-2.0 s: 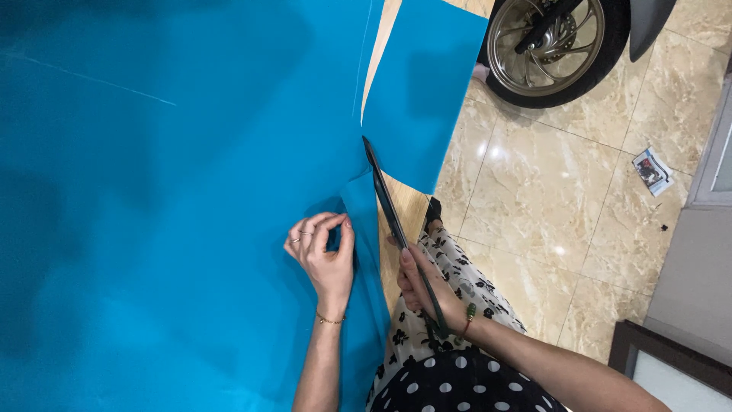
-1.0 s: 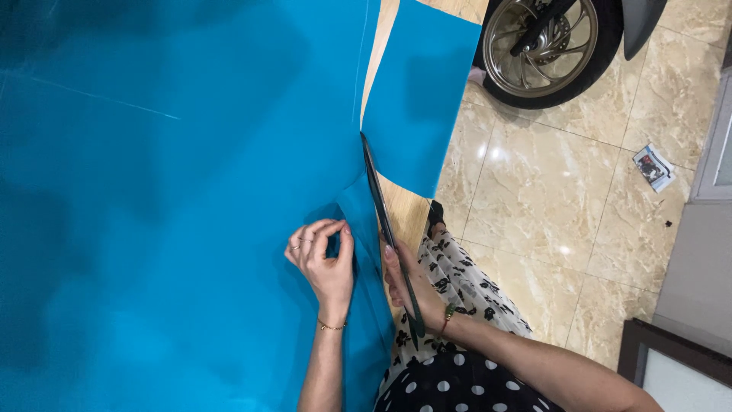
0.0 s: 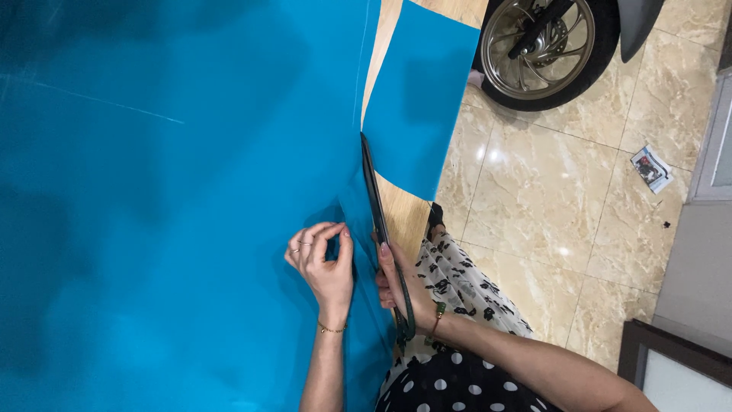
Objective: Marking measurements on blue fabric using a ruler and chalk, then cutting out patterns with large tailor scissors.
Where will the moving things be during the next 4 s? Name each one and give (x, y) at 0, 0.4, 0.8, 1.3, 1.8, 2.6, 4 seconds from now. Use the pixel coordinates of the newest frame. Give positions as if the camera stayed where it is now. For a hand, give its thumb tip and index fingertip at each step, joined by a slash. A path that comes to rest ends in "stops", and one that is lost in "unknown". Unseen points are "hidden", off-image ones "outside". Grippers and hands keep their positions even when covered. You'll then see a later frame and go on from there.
large tailor scissors: (381, 232) (381, 230) (380, 229) (403, 221) (443, 202) (462, 155) (440, 157)
large blue fabric sheet: (183, 200) (183, 203) (181, 204) (162, 223) (148, 263) (216, 339) (216, 339)
left hand: (346, 231)/(343, 229) (347, 230)/(344, 229) (347, 231)/(344, 230) (352, 232)/(348, 232) (370, 237)/(365, 236) (424, 237)/(423, 233) (373, 342)/(361, 372)
right hand: (384, 247)/(369, 243) (384, 243)/(366, 245) (386, 242)/(365, 240) (411, 229)/(391, 227) (456, 208)/(430, 209) (485, 145)/(468, 168) (450, 124)/(470, 145)

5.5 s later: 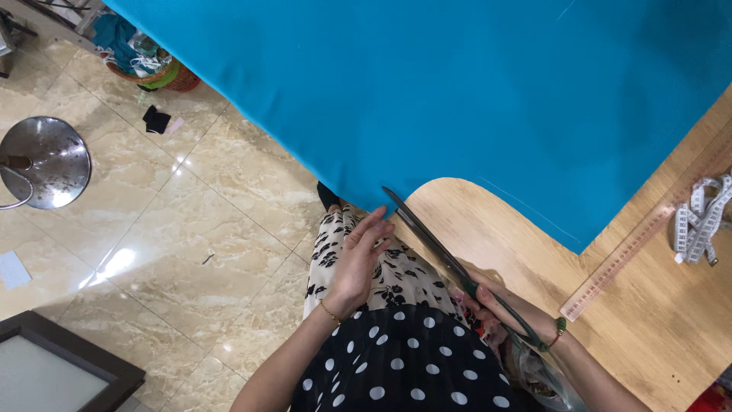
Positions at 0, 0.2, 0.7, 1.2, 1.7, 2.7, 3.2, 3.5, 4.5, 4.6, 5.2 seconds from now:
large tailor scissors: (462, 275) (463, 275) (462, 273) (458, 268) (463, 270) (471, 278) (468, 269) (468, 269) (461, 261) stops
right hand: (482, 284)/(462, 268) (482, 285)/(463, 270) (475, 289)/(457, 272) (474, 278)/(458, 261) (480, 284)/(463, 261) (504, 289)/(479, 318) (492, 280)/(478, 300) (486, 281)/(466, 267) (479, 276)/(463, 255) (478, 275)/(464, 254) (474, 272)/(460, 252)

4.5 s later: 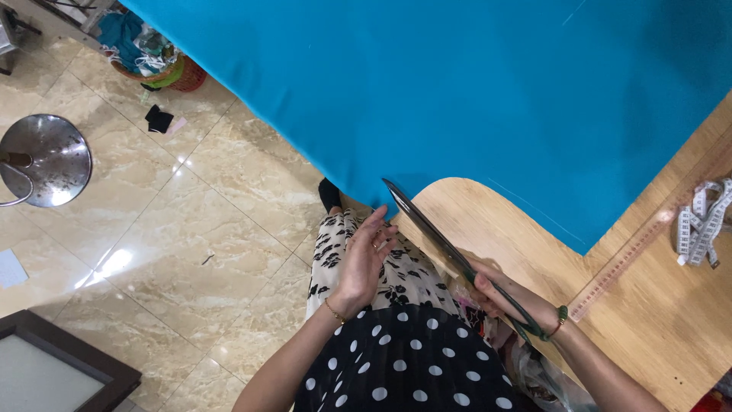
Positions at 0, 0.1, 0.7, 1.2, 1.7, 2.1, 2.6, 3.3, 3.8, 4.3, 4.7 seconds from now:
large tailor scissors: (460, 262) (459, 262) (457, 259) (453, 253) (445, 242) (443, 239) (439, 235) (434, 227) (429, 220) (428, 214) (430, 213)
right hand: (478, 275)/(460, 256) (477, 275)/(461, 255) (473, 272)/(457, 254) (466, 264)/(451, 259) (460, 256)/(450, 238) (456, 253)/(444, 229) (451, 249)/(442, 230) (446, 243)/(439, 224) (441, 234)/(435, 217) (443, 229)/(436, 211) (447, 225)/(430, 224)

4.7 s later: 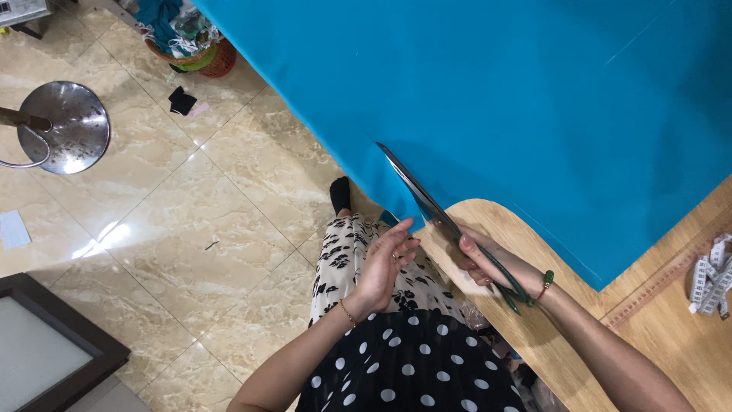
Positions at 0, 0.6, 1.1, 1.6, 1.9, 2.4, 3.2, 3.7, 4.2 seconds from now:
large blue fabric sheet: (477, 106) (480, 111) (481, 113) (479, 109) (476, 109) (475, 112) (483, 122) stops
left hand: (398, 234)/(411, 223) (398, 219)/(392, 193) (401, 225)/(395, 201) (403, 226)/(398, 207) (402, 227)/(398, 210) (399, 225)/(397, 208) stops
right hand: (463, 238)/(443, 234) (459, 236)/(447, 217) (460, 234)/(455, 220) (456, 232)/(447, 217) (449, 228)/(442, 213) (449, 235)/(442, 220) (450, 241)/(440, 226) (449, 242)/(440, 225) (447, 235)/(436, 221)

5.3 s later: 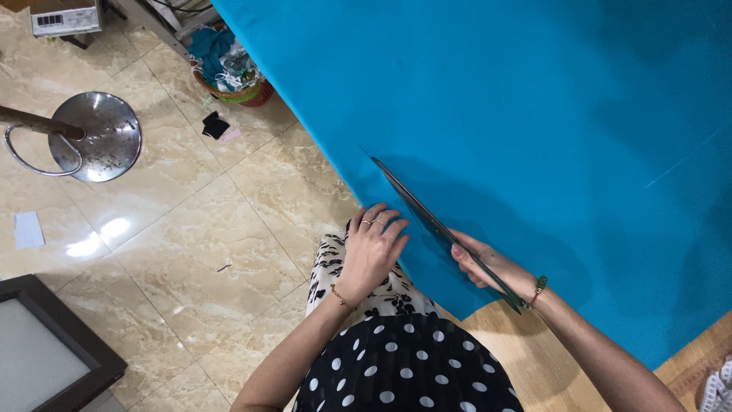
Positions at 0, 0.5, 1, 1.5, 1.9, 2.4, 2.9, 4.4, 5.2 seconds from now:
large tailor scissors: (441, 232) (443, 232) (436, 226) (428, 218) (427, 218) (427, 220) (428, 220) (434, 226) (436, 223)
large blue fabric sheet: (503, 156) (506, 157) (505, 157) (505, 157) (506, 158) (509, 164) (513, 167) (524, 168) (528, 170)
left hand: (406, 239)/(406, 222) (408, 242)/(407, 225) (409, 244)/(411, 227) (411, 245)/(412, 228) (406, 239)/(408, 224) (384, 220)/(381, 198) (391, 218)/(389, 207) (389, 211)/(386, 206) (391, 209)/(387, 205)
right hand: (455, 250)/(450, 232) (454, 249)/(445, 231) (450, 241)/(438, 227) (439, 234)/(429, 219) (438, 234)/(431, 218) (438, 233)/(427, 221) (442, 232)/(437, 217) (449, 242)/(437, 246) (451, 239)/(435, 226)

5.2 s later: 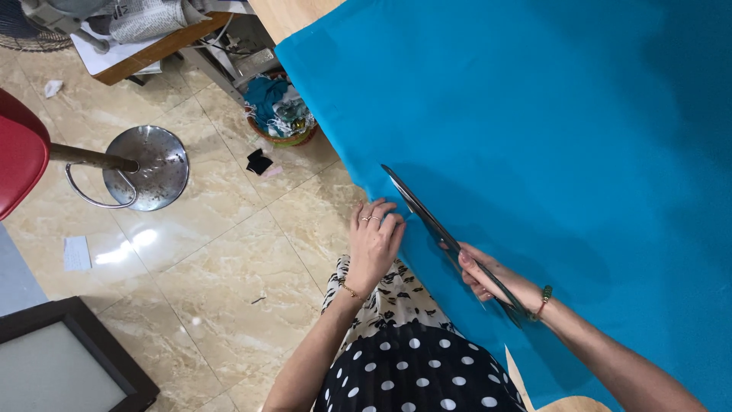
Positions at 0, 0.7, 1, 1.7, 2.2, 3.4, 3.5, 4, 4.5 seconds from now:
large tailor scissors: (447, 240) (442, 231) (437, 228) (437, 238) (439, 236) (434, 225) (433, 224) (430, 221) (425, 218)
left hand: (403, 225)/(399, 221) (406, 229)/(402, 225) (407, 232)/(404, 227) (392, 217)/(388, 213) (393, 217)/(389, 213) (397, 222)/(393, 218) (398, 222)/(394, 218) (384, 209)/(381, 205) (384, 209)/(381, 205)
right hand: (462, 256)/(447, 243) (456, 247)/(444, 249) (448, 242)/(448, 256) (453, 258)/(438, 244) (455, 255)/(438, 243) (447, 241)/(434, 233) (447, 240)/(434, 230) (442, 236)/(438, 225) (433, 232)/(427, 222)

